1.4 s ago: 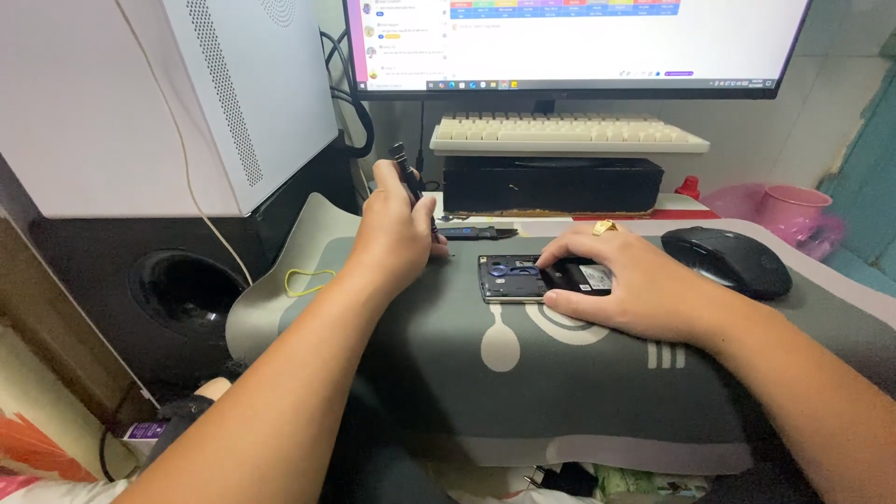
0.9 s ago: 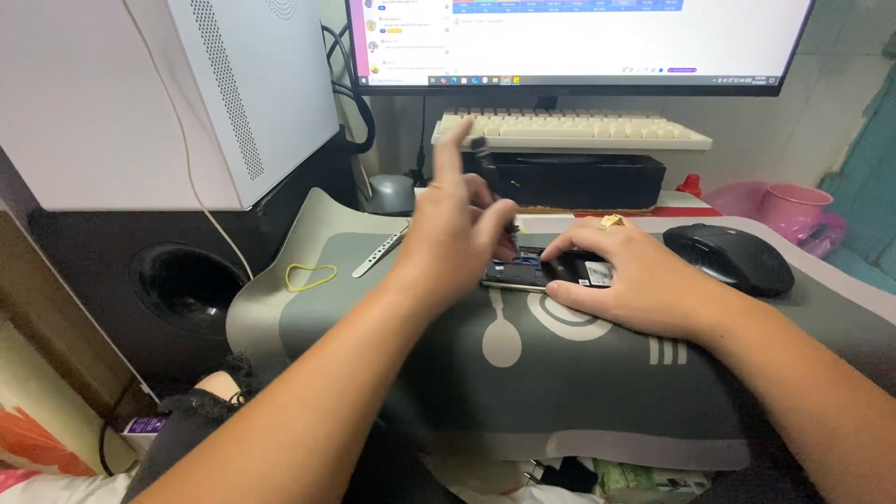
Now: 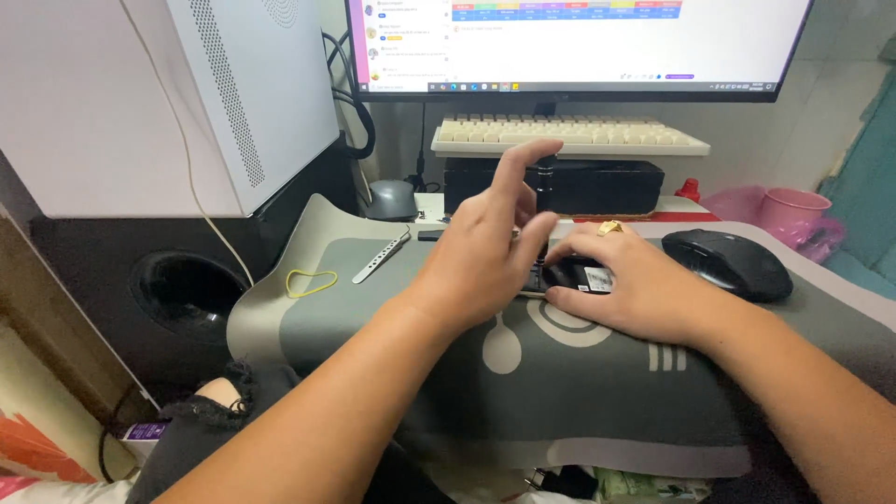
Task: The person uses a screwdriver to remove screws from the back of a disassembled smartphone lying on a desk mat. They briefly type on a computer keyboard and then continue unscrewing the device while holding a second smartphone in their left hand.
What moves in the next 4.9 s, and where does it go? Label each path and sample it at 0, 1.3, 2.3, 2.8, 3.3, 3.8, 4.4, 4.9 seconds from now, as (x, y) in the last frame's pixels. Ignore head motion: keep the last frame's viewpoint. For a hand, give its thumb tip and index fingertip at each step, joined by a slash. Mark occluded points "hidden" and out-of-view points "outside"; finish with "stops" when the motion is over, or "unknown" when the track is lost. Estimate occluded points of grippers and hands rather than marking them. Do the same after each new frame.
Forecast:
black precision screwdriver: (543, 207) (460, 181) (513, 200) (510, 202) (512, 205) (542, 204) (474, 182) (409, 170)
disassembled black smartphone: (567, 276) (562, 275) (594, 304) (596, 304) (594, 304) (596, 303) (594, 302) (597, 311)
left hand: (547, 216)/(556, 148) (478, 198)/(445, 151) (524, 212)/(498, 137) (522, 217)/(499, 145) (524, 223)/(508, 148) (538, 216)/(559, 139) (491, 200)/(473, 151) (426, 178)/(409, 159)
right hand: (552, 300)/(546, 272) (551, 298)/(545, 275) (575, 300)/(550, 230) (572, 292)/(549, 237) (570, 289)/(549, 241) (563, 281)/(550, 230) (563, 284)/(563, 228) (583, 279)/(561, 229)

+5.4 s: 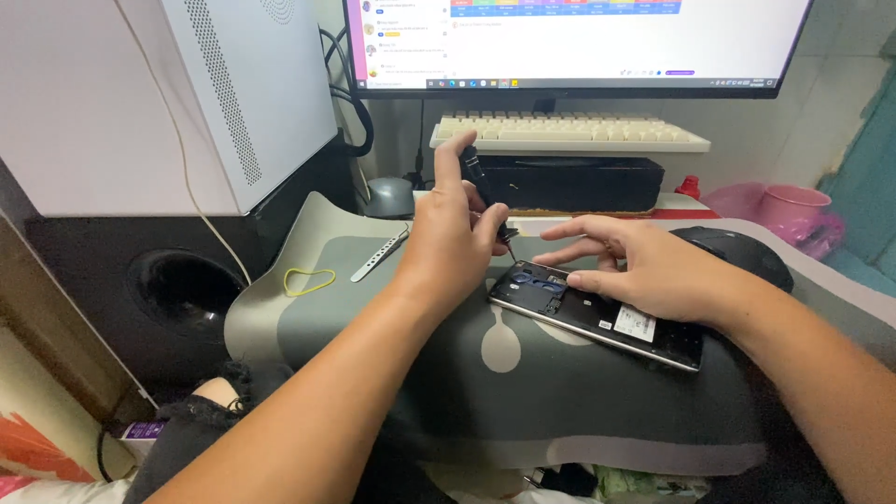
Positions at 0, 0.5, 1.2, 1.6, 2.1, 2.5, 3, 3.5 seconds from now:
black precision screwdriver: (487, 200) (438, 178) (463, 193) (486, 196) (512, 196) (506, 193) stops
disassembled black smartphone: (594, 314) (585, 312) (566, 281) stops
left hand: (498, 209)/(465, 135) (448, 185)/(415, 121) (475, 203)/(450, 133) (496, 208)/(481, 138) (517, 211)/(528, 137) (504, 194)/(513, 133) (508, 201)/(506, 126) (512, 207)/(507, 126)
right hand: (573, 282)/(540, 239) (562, 282)/(563, 241) (531, 308)/(519, 262) stops

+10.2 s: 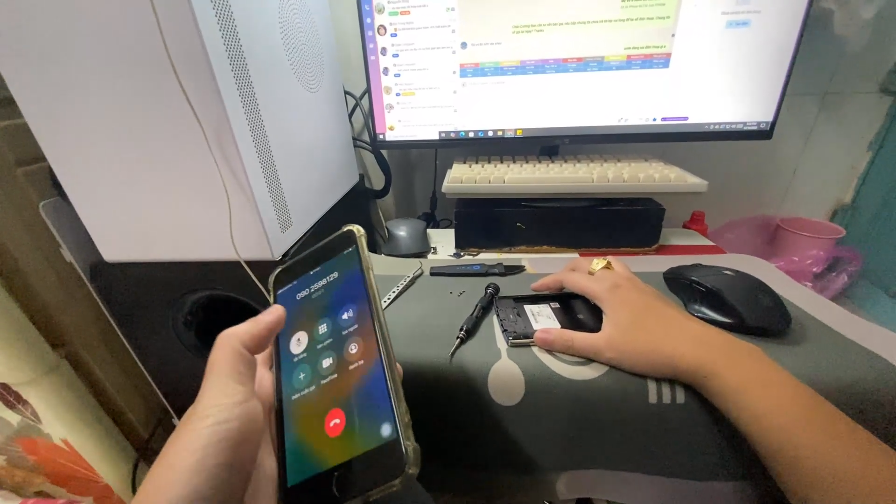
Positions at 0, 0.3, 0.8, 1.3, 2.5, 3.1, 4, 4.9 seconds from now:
black precision screwdriver: (476, 318) (476, 318) (476, 318) (476, 318) (476, 318) (493, 217) (512, 239) (517, 251)
disassembled black smartphone: (568, 316) (568, 316) (569, 315) (552, 327) (563, 318) stops
smartphone with lit screen in clear case: (340, 370) (349, 371) (356, 364) (343, 301) (378, 310) stops
left hand: (287, 294)/(333, 303) (304, 295)/(348, 310) (335, 285)/(375, 311) (327, 244)/(348, 272) (460, 273)/(440, 282) (500, 219)/(493, 204) (517, 242)/(523, 188) (530, 236)/(530, 193)
right hand: (535, 338)/(530, 290) (534, 335)/(530, 288) (536, 333)/(530, 287) (494, 282)/(475, 271) (557, 311)/(546, 285) (554, 340)/(539, 299) (551, 341)/(531, 316) (550, 342)/(530, 313)

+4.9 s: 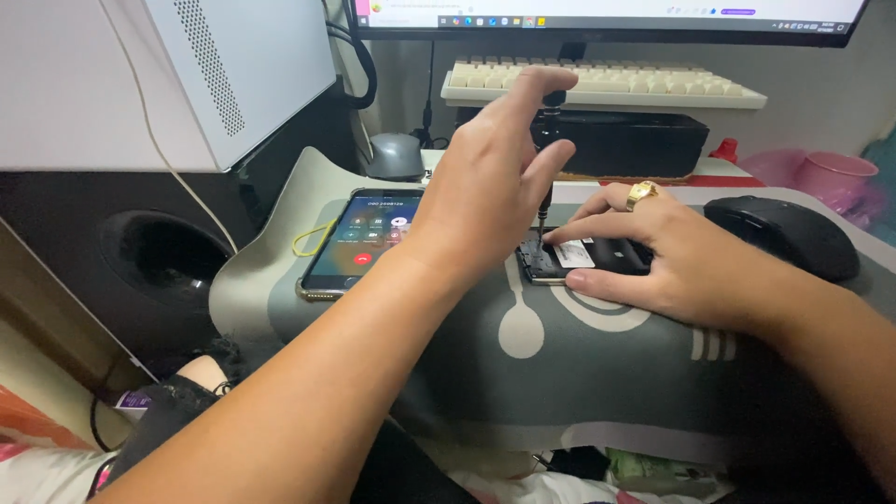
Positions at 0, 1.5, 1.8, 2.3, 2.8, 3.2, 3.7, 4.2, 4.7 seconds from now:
black precision screwdriver: (547, 168) (467, 132) (526, 153) (529, 155) (540, 157) (544, 163) (553, 154) (471, 135) (531, 157)
left hand: (562, 150)/(570, 89) (485, 139)/(461, 129) (536, 168)/(526, 79) (539, 170)/(529, 80) (541, 172)/(555, 74) (552, 176)/(563, 81) (563, 173)/(577, 78) (487, 143)/(462, 131) (540, 170)/(534, 84)

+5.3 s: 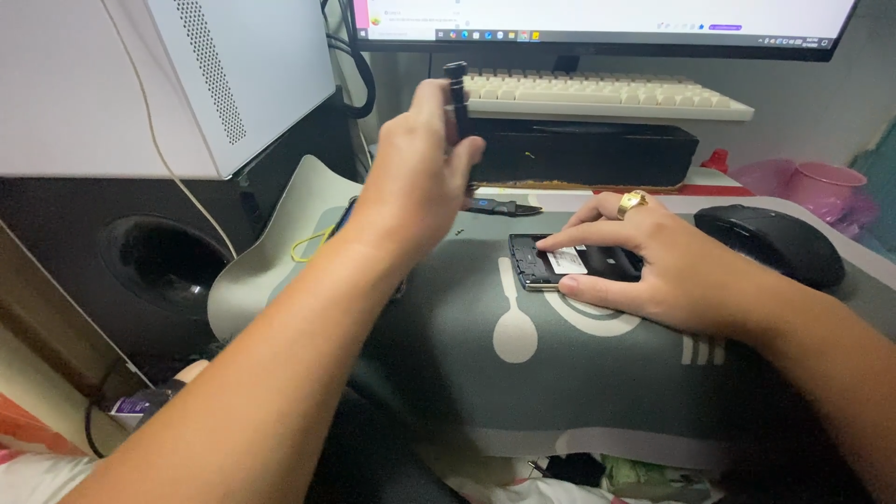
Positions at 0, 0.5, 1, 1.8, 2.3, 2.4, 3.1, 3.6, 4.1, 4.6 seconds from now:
black precision screwdriver: (461, 129) (426, 110) (505, 162) (525, 159) (520, 157) (518, 160) (518, 168) (466, 147) (372, 103) (509, 158)
left hand: (476, 144)/(462, 113) (443, 110)/(420, 96) (517, 175)/(509, 96) (540, 163)/(546, 100) (531, 163)/(536, 94) (521, 169)/(534, 85) (528, 190)/(533, 87) (479, 166)/(462, 139) (363, 136)/(370, 137) (533, 174)/(517, 88)

